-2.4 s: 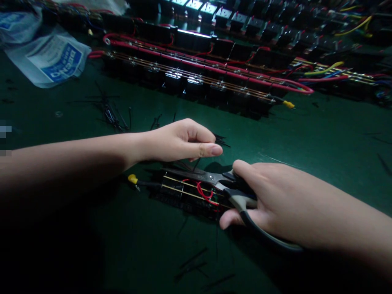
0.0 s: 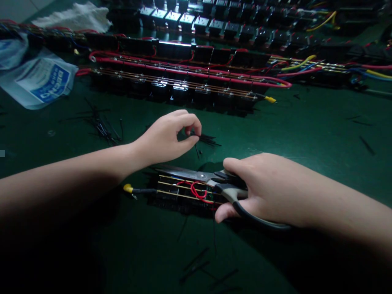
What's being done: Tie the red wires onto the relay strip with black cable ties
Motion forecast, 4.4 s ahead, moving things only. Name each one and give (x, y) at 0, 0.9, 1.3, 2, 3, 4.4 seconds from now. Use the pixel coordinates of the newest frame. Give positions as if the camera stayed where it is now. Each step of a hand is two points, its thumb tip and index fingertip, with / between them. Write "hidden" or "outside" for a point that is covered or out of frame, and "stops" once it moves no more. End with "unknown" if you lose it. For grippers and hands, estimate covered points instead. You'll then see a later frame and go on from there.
grey-handled scissors: (219, 184) (219, 184) (220, 184) (220, 184) (219, 183) (261, 143)
left hand: (195, 138)/(198, 138) (184, 143)/(200, 146) (197, 146)/(198, 146) (199, 143)/(201, 136) unknown
right hand: (210, 214)/(234, 188) (211, 213)/(234, 189) (212, 214)/(233, 187) (212, 215)/(234, 187) (210, 214)/(235, 189) (247, 158)/(282, 159)

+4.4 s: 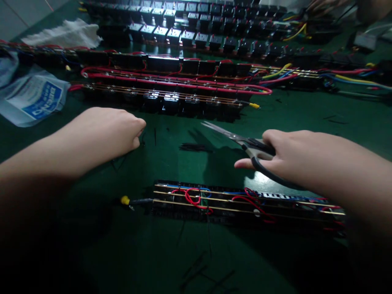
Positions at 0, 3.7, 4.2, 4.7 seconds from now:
grey-handled scissors: (248, 147) hidden (300, 271) (330, 242)
black cable tie: (141, 137) (173, 176) stops
left hand: (138, 138)/(132, 142) (205, 250)/(204, 246) outside/(204, 291) (197, 228)/(212, 224)

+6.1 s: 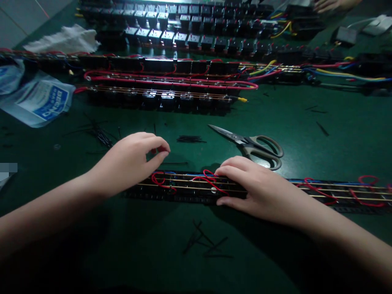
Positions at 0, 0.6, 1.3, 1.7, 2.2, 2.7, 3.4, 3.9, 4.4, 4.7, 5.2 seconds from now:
black relay strip with red wires: (213, 188) (207, 186) (207, 185) (209, 186) (208, 186) (208, 185) (209, 186) (207, 185) (209, 187) (207, 185) (201, 184)
black cable tie: (173, 163) (172, 164) (188, 172) (190, 174) (190, 174) (192, 175) (195, 175) (194, 174) (193, 173) (196, 174) (197, 175)
left hand: (166, 153)/(167, 153) (164, 159)/(162, 160) (175, 168)/(178, 173) (178, 172)/(182, 174) (179, 174)/(184, 176) (179, 176)/(186, 179) (184, 188)/(188, 172) (175, 182)/(180, 176) (190, 170)/(186, 173) (189, 173)/(190, 176) (193, 171)/(192, 176)
right hand: (219, 199)/(214, 179) (210, 196)/(208, 178) (212, 174)/(207, 172) (215, 174)/(213, 175) (215, 176)/(214, 178) (215, 179)/(215, 180) (220, 177)/(218, 179) (238, 170)/(234, 173) (232, 169)/(230, 177) (227, 182)/(226, 194) (209, 195)/(210, 202)

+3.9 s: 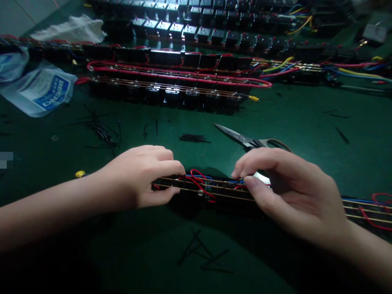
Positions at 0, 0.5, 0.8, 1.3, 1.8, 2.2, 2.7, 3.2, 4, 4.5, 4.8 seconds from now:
black relay strip with red wires: (208, 190) (211, 194) (209, 191) (202, 188) (199, 188) (196, 188) (198, 192) stops
black cable tie: (195, 176) (194, 176) (197, 177) (199, 177) (200, 177) (200, 178) (199, 173) stops
left hand: (174, 184)/(179, 178) (190, 171)/(186, 174) (189, 175)/(191, 178) (194, 173)/(192, 179) (195, 172)/(196, 179) (196, 171)/(193, 176) (195, 162)/(192, 174) (193, 163)/(196, 166) (194, 169)/(200, 168) (195, 168)/(201, 171) (197, 170)/(199, 171)
right hand: (247, 177)/(241, 180) (240, 176)/(238, 185) (232, 190)/(232, 205) (210, 203)/(212, 210) (208, 204)/(207, 210) (212, 195)/(202, 197) (210, 178)/(204, 181) (209, 179)/(202, 181) (209, 173)/(204, 177) stops

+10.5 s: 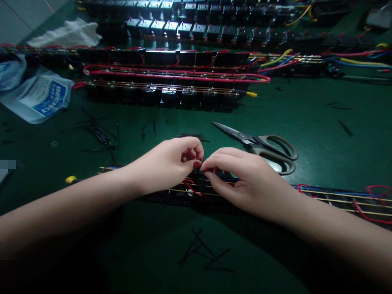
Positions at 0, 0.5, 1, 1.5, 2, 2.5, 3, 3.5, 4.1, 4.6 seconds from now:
right hand: (210, 172)/(202, 175) (210, 172)/(199, 172) (210, 174)/(200, 175) (208, 173)/(201, 176) (211, 177)/(193, 181) (211, 182)/(196, 186) (212, 187)/(197, 192) (215, 184)/(199, 192) (215, 183)/(197, 189) (215, 183)/(198, 188)

